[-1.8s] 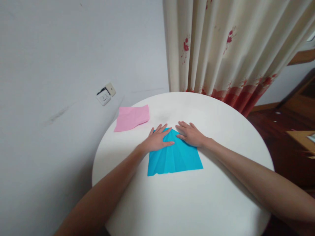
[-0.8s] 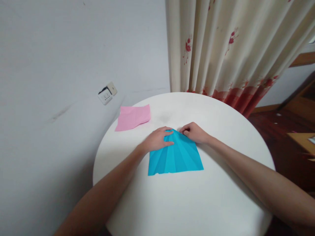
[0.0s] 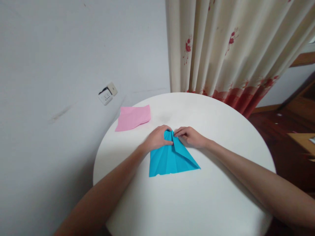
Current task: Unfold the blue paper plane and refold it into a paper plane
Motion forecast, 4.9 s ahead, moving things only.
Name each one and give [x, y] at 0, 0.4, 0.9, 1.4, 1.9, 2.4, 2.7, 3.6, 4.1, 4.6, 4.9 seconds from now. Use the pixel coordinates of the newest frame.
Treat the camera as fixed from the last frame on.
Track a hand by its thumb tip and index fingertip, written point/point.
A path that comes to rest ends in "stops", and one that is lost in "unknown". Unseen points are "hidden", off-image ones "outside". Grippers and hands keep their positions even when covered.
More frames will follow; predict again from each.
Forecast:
blue folded paper: [171, 156] [171, 156] [169, 155] [168, 155] [167, 155] [168, 154] [168, 154] [167, 152] [167, 151] [169, 148] [169, 148]
left hand: [173, 143]/[173, 131] [170, 136]/[174, 132] [174, 143]/[175, 131] [176, 147]/[175, 131] [175, 145]/[174, 130] [176, 146]/[171, 128] [174, 145]/[168, 125] unknown
right hand: [181, 137]/[173, 140] [181, 138]/[173, 141] [175, 148]/[173, 134] [176, 144]/[176, 126] [194, 171]/[178, 137] [173, 148]/[173, 133] [173, 149]/[171, 135] unknown

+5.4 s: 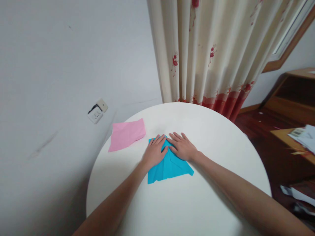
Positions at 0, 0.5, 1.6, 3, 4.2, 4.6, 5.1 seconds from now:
left hand: [168, 146]/[167, 137] [169, 151]/[171, 139] [171, 154]/[173, 142] [167, 147]/[167, 138] [170, 153]/[166, 138] unknown
right hand: [169, 147]/[167, 138] [169, 149]/[170, 134] [187, 175]/[175, 143] [175, 163]/[167, 150] [169, 148]/[167, 141] [168, 149]/[167, 139] [168, 149]/[169, 136]

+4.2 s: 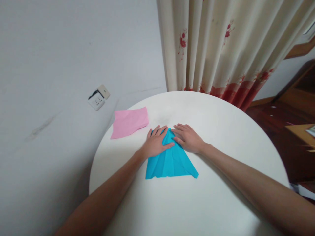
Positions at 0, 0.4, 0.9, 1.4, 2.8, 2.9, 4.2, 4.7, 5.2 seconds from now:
right hand: [174, 139]/[171, 132] [172, 140]/[171, 129] [172, 140]/[173, 127] [175, 146]/[174, 131] [173, 152]/[169, 134] [173, 152]/[170, 134] [177, 144]/[175, 129] unknown

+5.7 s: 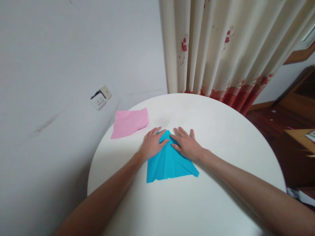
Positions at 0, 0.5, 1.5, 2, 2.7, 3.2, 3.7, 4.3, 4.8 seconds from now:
blue folded paper: [168, 158] [172, 155] [173, 156] [173, 157] [177, 159] [177, 159] [177, 159] [176, 158] [174, 161]
left hand: [167, 139]/[166, 130] [164, 137]/[161, 128] [157, 133]/[158, 133] [172, 143]/[173, 142] [170, 146]/[179, 144] [170, 148]/[180, 147] [172, 146]/[180, 140] [172, 146]/[178, 141] [171, 147]/[176, 143]
right hand: [172, 145]/[170, 135] [176, 141]/[173, 135] [176, 142]/[170, 139] [178, 142]/[174, 133] [180, 141]/[175, 133] [178, 143]/[174, 133] [176, 148]/[174, 132] [176, 146]/[173, 132] [178, 145]/[173, 137]

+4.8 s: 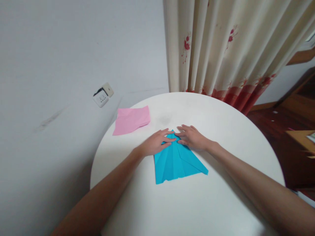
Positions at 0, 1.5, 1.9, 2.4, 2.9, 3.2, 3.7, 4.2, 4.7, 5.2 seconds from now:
left hand: [172, 145]/[177, 141] [173, 146]/[177, 143] [173, 146]/[177, 143] [172, 142]/[176, 134] [172, 137]/[171, 127] [169, 136]/[170, 130] [170, 137]/[170, 134] [174, 136]/[175, 137] [174, 138]/[175, 140] [176, 148]/[177, 134]

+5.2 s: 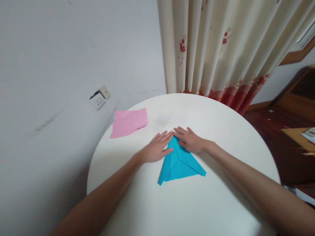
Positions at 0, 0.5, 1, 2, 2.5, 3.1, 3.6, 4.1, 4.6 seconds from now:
blue folded paper: [178, 162] [178, 163] [178, 162] [178, 155] [174, 159] [178, 154] [178, 153] [174, 152] [173, 153]
left hand: [174, 150]/[175, 135] [177, 161]/[175, 136] [176, 158]/[178, 140] [172, 145]/[175, 136] [171, 147]/[175, 142] [174, 148]/[178, 138] [174, 148]/[178, 137] [172, 143]/[167, 129] [171, 144]/[171, 131]
right hand: [179, 143]/[172, 133] [175, 145]/[172, 131] [175, 145]/[171, 129] [173, 149]/[172, 130] [168, 163]/[166, 132] [177, 143]/[179, 120] [183, 144]/[183, 123] [178, 146]/[177, 128] [172, 144]/[170, 131]

